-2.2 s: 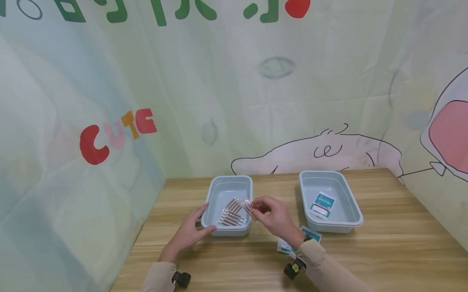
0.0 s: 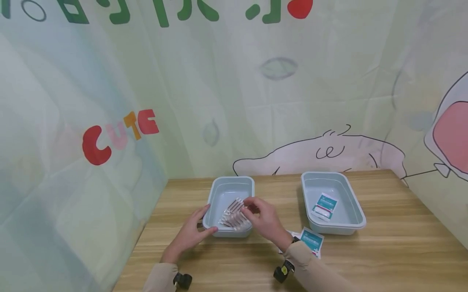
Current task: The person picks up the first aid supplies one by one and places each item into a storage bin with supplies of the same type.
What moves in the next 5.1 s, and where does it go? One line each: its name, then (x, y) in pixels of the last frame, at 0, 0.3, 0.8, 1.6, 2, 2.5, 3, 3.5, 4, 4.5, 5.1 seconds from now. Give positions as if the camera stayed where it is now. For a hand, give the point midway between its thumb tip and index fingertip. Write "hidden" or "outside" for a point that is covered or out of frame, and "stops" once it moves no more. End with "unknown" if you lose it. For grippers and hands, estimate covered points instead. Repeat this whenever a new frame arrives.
right hand: (233, 205) (235, 206) (235, 207) (242, 199) (248, 196) (254, 194) (264, 192) (288, 186) (305, 185) (317, 187) (328, 188)

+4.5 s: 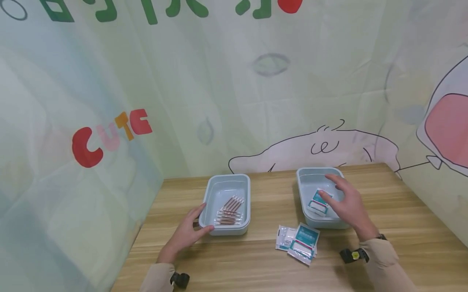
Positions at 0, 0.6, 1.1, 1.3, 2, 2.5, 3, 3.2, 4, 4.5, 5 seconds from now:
right hand: (312, 183) (323, 184) (327, 186) (328, 186) (332, 189) (334, 191) (336, 193) (337, 194) (342, 196) stops

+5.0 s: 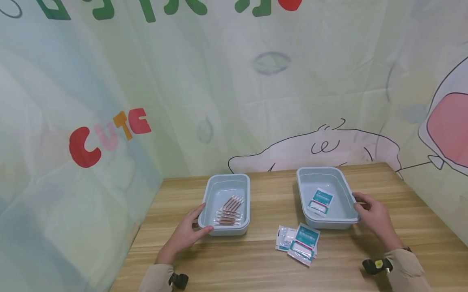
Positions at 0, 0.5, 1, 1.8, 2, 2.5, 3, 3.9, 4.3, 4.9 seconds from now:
left hand: (201, 213) (200, 212) (201, 209) (218, 207) (222, 208) (231, 209) (238, 212) (253, 219) (257, 220) (266, 223)

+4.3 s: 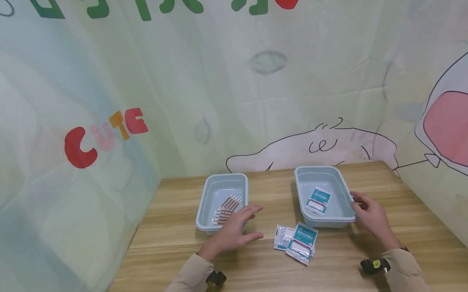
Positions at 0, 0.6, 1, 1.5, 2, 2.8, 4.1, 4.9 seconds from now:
left hand: (255, 219) (264, 223) (270, 227) (274, 234) (279, 236) (279, 237) (273, 243) (272, 242)

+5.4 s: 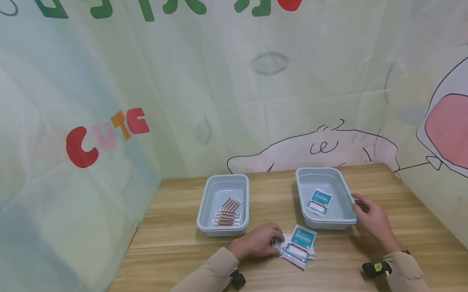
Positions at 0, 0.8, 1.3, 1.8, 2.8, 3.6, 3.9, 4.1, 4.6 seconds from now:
white-backed wipe sachet: (287, 241) (286, 242) (289, 243) (291, 237) (290, 231) (288, 223) (287, 219) (286, 216) (290, 212)
teal and white wipe sachet: (299, 247) (299, 245) (298, 239) (299, 232) (298, 226) (296, 220) (296, 227) (292, 234) (292, 234)
left hand: (272, 246) (273, 246) (271, 240) (269, 235) (266, 227) (263, 220) (262, 215) (262, 213) (266, 211)

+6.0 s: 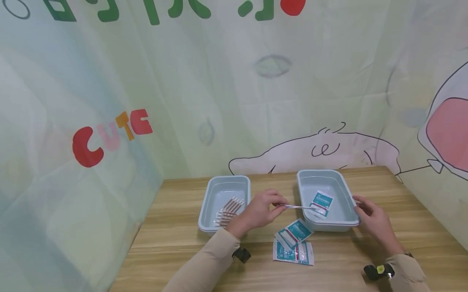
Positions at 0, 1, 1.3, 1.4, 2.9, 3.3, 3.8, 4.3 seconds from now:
white-backed wipe sachet: (301, 207) (310, 210) (311, 209) (311, 209) (306, 202) stops
left hand: (278, 206) (287, 208) (287, 208) (287, 208) (291, 204) (288, 201) (288, 204) (288, 213)

